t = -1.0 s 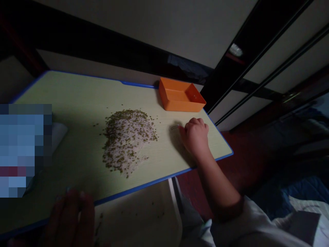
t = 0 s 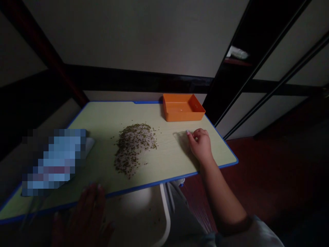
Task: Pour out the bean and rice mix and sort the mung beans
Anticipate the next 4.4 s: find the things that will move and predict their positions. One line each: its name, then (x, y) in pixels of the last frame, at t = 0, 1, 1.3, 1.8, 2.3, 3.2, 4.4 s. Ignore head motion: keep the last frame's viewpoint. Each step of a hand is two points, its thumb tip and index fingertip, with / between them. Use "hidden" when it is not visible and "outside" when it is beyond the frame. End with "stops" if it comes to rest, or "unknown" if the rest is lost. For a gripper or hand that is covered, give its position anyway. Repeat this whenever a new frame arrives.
small clear plastic scraper: (181, 133) (184, 132) (184, 132) (182, 132) (178, 135) (154, 153) (151, 157)
left hand: (106, 222)/(102, 193) (126, 216)/(112, 192) (127, 216)/(113, 192) (125, 214)/(112, 191) (125, 215)/(112, 193) (126, 214)/(114, 192) (124, 219)/(112, 195)
right hand: (188, 132)/(192, 142) (190, 130)/(194, 140) (190, 130)/(194, 139) (189, 130)/(193, 139) (185, 133)/(188, 141) (161, 148)/(163, 156) (157, 153)/(159, 158)

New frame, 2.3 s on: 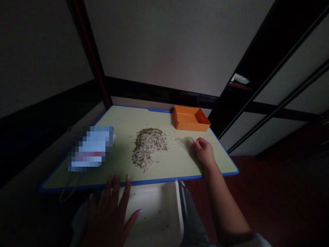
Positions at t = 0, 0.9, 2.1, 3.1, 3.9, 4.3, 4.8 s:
small clear plastic scraper: (186, 141) (165, 154) (162, 157) (166, 155) (162, 152) (163, 158) (163, 159)
right hand: (193, 139)/(194, 147) (172, 150)/(171, 157) (168, 154)/(168, 159) (173, 152)/(174, 160) (165, 148)/(167, 149) (168, 154)/(171, 156) (166, 154)/(170, 159)

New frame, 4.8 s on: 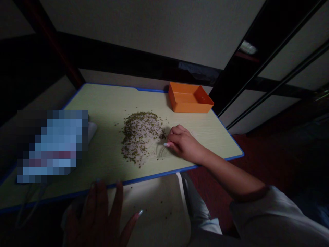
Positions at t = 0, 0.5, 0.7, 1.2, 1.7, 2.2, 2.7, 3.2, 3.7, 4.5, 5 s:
small clear plastic scraper: (161, 149) (161, 148) (158, 152) (153, 165) (167, 148) (160, 147) (165, 144) (164, 145) (162, 145) (160, 154) (161, 150)
left hand: (131, 209)/(122, 187) (133, 210)/(122, 186) (132, 208)/(121, 186) (138, 214)/(120, 186) (137, 215)/(119, 187) (137, 216)/(120, 187) (138, 215)/(121, 186) stops
right hand: (164, 144)/(169, 148) (166, 144)/(170, 148) (164, 148)/(167, 153) (156, 160)/(163, 164) (173, 144)/(176, 149) (168, 143)/(172, 152) (173, 140)/(176, 148) (170, 140)/(174, 147) (168, 141)/(172, 148) (167, 149)/(171, 155) (167, 145)/(172, 153)

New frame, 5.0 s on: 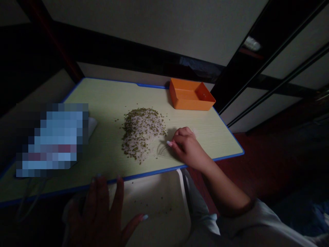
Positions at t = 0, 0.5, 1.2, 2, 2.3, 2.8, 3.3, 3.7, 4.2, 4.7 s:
small clear plastic scraper: (162, 147) (162, 149) (158, 155) (156, 159) (165, 143) (153, 168) (152, 157) (156, 148) (160, 138) (158, 138)
right hand: (168, 142)/(172, 150) (169, 144)/(173, 152) (163, 150)/(169, 156) (160, 155)/(168, 158) (174, 141)/(177, 151) (159, 175)/(164, 175) (155, 163)/(161, 166) (163, 154)/(167, 160) (166, 137)/(168, 148) (163, 137)/(164, 145)

